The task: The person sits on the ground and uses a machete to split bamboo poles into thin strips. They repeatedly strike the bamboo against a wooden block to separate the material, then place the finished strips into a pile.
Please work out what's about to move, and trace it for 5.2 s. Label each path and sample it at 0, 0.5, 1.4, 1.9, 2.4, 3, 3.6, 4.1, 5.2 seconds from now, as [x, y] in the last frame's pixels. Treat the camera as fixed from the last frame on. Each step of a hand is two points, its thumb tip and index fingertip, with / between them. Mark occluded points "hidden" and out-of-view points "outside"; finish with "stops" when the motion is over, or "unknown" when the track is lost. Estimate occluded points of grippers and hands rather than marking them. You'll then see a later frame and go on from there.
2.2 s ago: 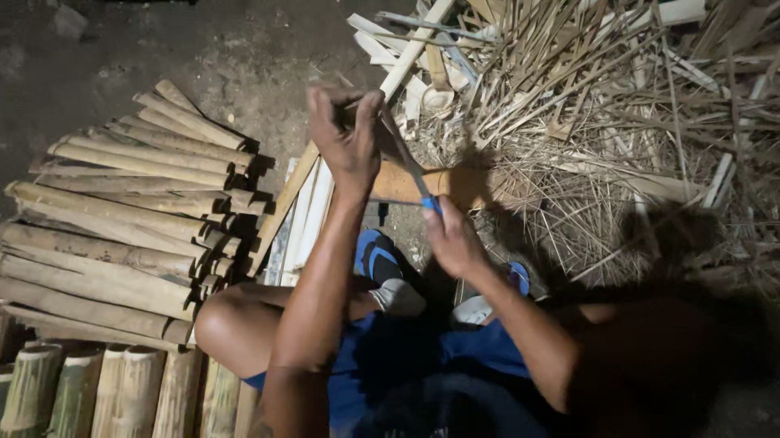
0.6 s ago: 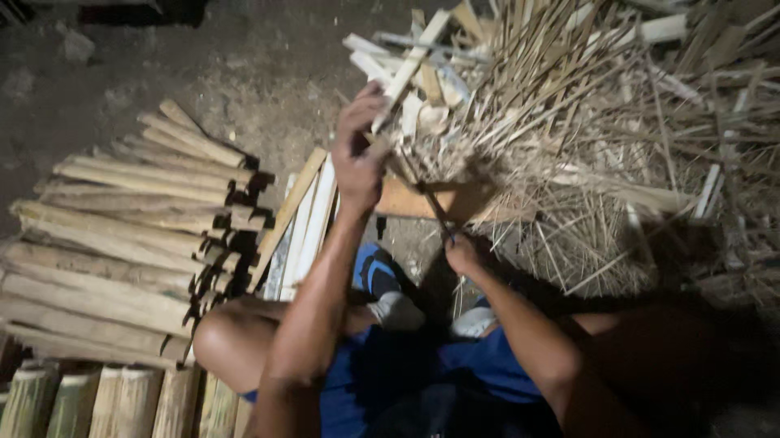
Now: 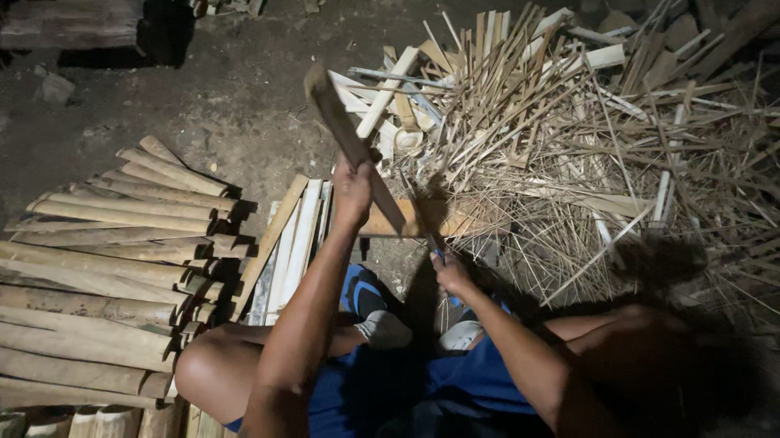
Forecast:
machete with blue handle: [423, 221] [377, 210] [407, 212] [411, 225] [410, 224] [281, 244] [274, 244] [292, 235] [458, 145]
split bamboo slat: [360, 152] [350, 188] [334, 178] [344, 169] [309, 162] [154, 243] [100, 265] stops
split bamboo slat: [271, 241] [271, 241] [271, 241] [271, 241] [271, 241] [271, 241] [271, 241] [267, 248] [432, 191]
left hand: [370, 163]/[367, 144] [322, 154]/[322, 151] [319, 161]/[307, 144] [329, 142]/[292, 121] [338, 172]/[312, 161] [245, 268]/[223, 281] [269, 272]/[249, 265] [277, 276]/[267, 278] [442, 209]/[429, 159]
right hand: [430, 252]/[436, 266] [400, 256]/[404, 252] [425, 244]/[432, 246] [419, 240]/[424, 244] [420, 247]/[425, 254] [320, 270]/[332, 282] [310, 278]/[327, 284] [327, 273]/[338, 277] [476, 236]/[474, 201]

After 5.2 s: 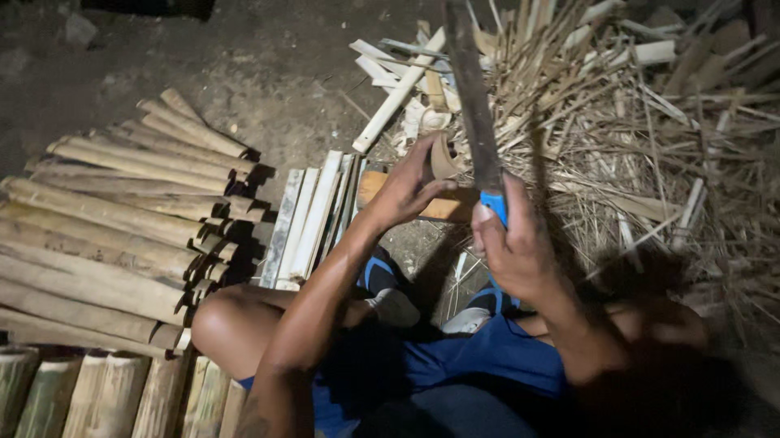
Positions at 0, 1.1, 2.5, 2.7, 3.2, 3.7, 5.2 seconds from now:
machete with blue handle: [477, 116] [458, 124] [421, 184] [442, 194] [457, 166] [438, 185] [415, 157]
split bamboo slat: [444, 164] [464, 175] [462, 165] [448, 112] [430, 98] [404, 99] [405, 155]
left hand: [452, 186]/[443, 131] [463, 194]/[454, 146] [409, 132]/[400, 119] [423, 86]/[429, 53] [443, 61]/[424, 24] [417, 75]/[395, 41] [396, 136]/[387, 131]
right hand: [485, 212]/[487, 176] [492, 218]/[502, 196] [462, 213]/[469, 194] [447, 217]/[456, 206] [455, 190]/[462, 178] [441, 208]/[449, 194] [443, 227]/[444, 239]

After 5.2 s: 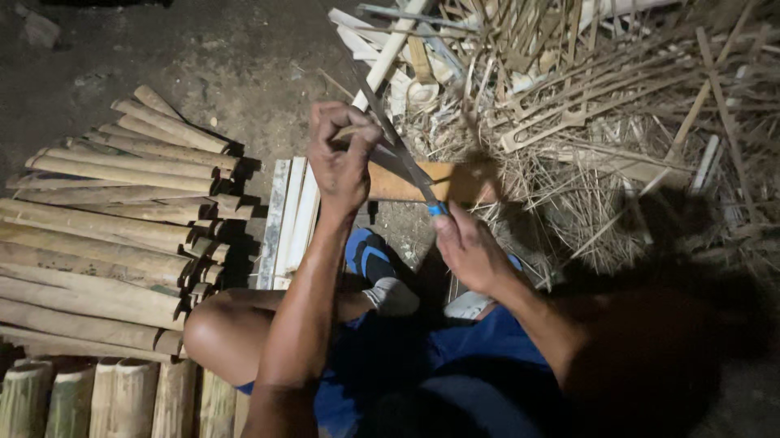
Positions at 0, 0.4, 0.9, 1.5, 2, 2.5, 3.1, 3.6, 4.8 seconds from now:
machete with blue handle: [400, 146] [440, 194] [442, 184] [393, 150] [408, 156] [429, 180] [436, 188] [381, 168] [417, 188]
split bamboo slat: [384, 155] [372, 157] [372, 147] [376, 135] [369, 124] [355, 120] [366, 113] [350, 150] [353, 137]
left hand: [375, 130]/[364, 125] [339, 115]/[334, 116] [323, 109]/[319, 92] [359, 92]/[346, 98] [370, 99]/[355, 95] [393, 139]/[382, 123] [390, 134]/[383, 123] [302, 109]/[315, 98] [356, 105]/[317, 77]
right hand: [437, 220]/[440, 231] [452, 217]/[458, 228] [447, 212]/[453, 213] [421, 209]/[423, 208] [445, 216]/[444, 223] [446, 215]/[447, 235] [446, 216]/[445, 237] [417, 227]/[416, 221] [433, 217]/[436, 217]

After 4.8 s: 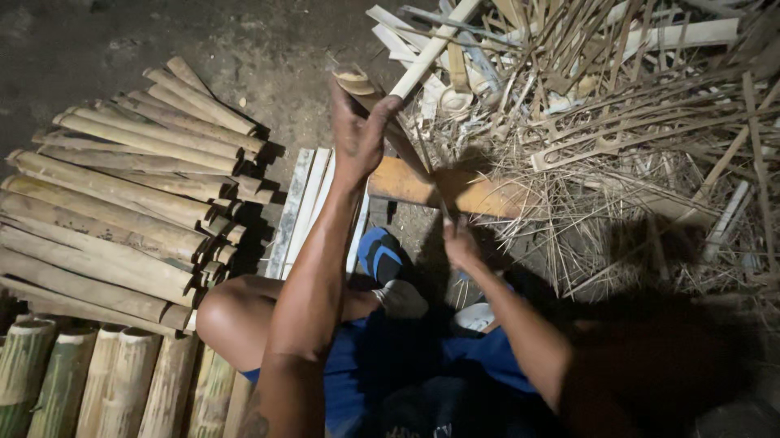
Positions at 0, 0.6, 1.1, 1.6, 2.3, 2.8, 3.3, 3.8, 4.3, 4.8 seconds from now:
machete with blue handle: [436, 189] [448, 187] [365, 178] [299, 213] [349, 197] [410, 118] [538, 129] [546, 134] [543, 127] [537, 132]
split bamboo slat: [392, 131] [353, 116] [230, 139] [84, 263] [118, 239] stops
split bamboo slat: hidden hidden hidden [318, 214] [327, 209] [305, 128] [505, 158] [520, 180] [538, 187] [530, 190]
left hand: [397, 100]/[362, 68] [383, 120]/[355, 107] [312, 179]/[281, 178] [174, 249]/[139, 267] [331, 232]/[324, 232] [340, 149]/[309, 124] [503, 180]/[491, 123] [515, 204]/[510, 143] [522, 199]/[515, 148] [520, 204]/[510, 152]
right hand: [449, 220]/[451, 220] [458, 220]/[459, 227] [400, 217]/[406, 233] [343, 240]/[353, 254] [382, 233]/[387, 246] [424, 203]/[425, 209] [545, 229]/[553, 190] [546, 238]/[549, 218] [566, 235]/[585, 213] [563, 240]/[581, 216]

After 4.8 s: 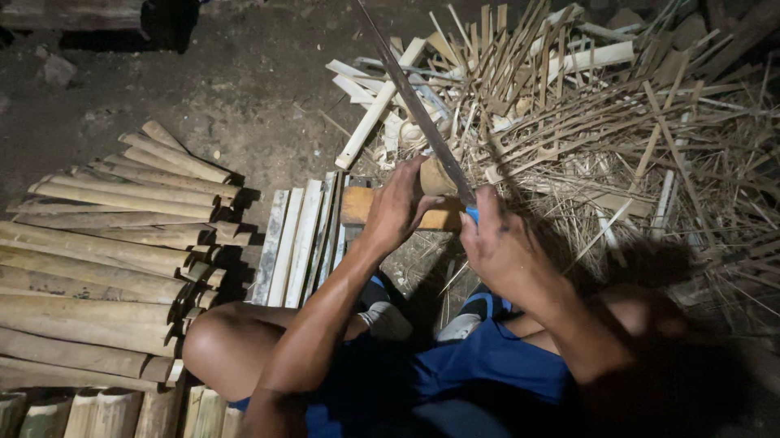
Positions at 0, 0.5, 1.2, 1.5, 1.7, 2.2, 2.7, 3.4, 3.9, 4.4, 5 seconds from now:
machete with blue handle: [427, 127] [415, 100] [397, 185] [424, 198] [419, 201] [397, 172] [448, 63] [410, 197] [416, 206] [518, 196] [494, 188]
split bamboo slat: [435, 178] [419, 147] [428, 166] [402, 116] [385, 122] [395, 113] [364, 132] [367, 120] [363, 125] [345, 149] [425, 152]
left hand: [439, 197]/[421, 152] [343, 50]/[320, 1] [375, 137]/[369, 136] [382, 79]/[393, 57] [386, 62]/[390, 58] [401, 74]/[367, 41] [357, 76]/[323, 44] [357, 72]/[334, 39] [351, 85]/[321, 53] [287, 110]/[279, 93] [382, 101]/[377, 95]
right hand: [464, 214]/[475, 193] [467, 178]/[481, 161] [439, 211]/[441, 192] [427, 220]/[434, 212] [417, 236]/[420, 238] [426, 218]/[432, 206] [450, 141]/[449, 130] [415, 208]/[423, 197] [422, 225]/[428, 209] [522, 238]/[531, 224] [506, 228]/[517, 218]

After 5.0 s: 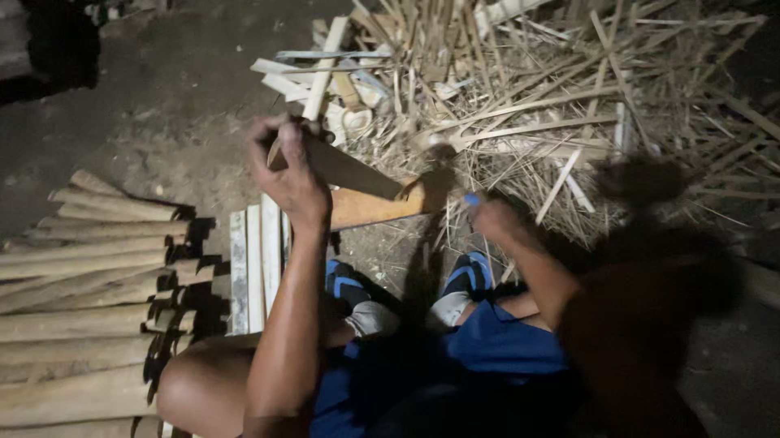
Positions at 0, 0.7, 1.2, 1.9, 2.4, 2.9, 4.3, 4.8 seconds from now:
machete with blue handle: [448, 168] [606, 76] [476, 138] [368, 198] [352, 203] [333, 189] [385, 207] [392, 217]
split bamboo slat: [344, 170] [371, 137] [340, 172] [307, 183] [299, 183] [295, 178] [286, 157] [283, 148]
left hand: [287, 124]/[283, 117] [298, 108]/[298, 104] [309, 145]/[298, 146] [269, 163]/[265, 166] [243, 161]/[243, 160] [271, 148]/[263, 155] [318, 170]/[303, 164] [312, 168]/[301, 158]
right hand: [469, 205]/[478, 192] [635, 155]/[641, 148] [485, 188]/[474, 194] [391, 226]/[395, 224] [378, 236]/[385, 225] [380, 244]/[380, 239] [410, 237]/[416, 256] [413, 238]/[418, 254]

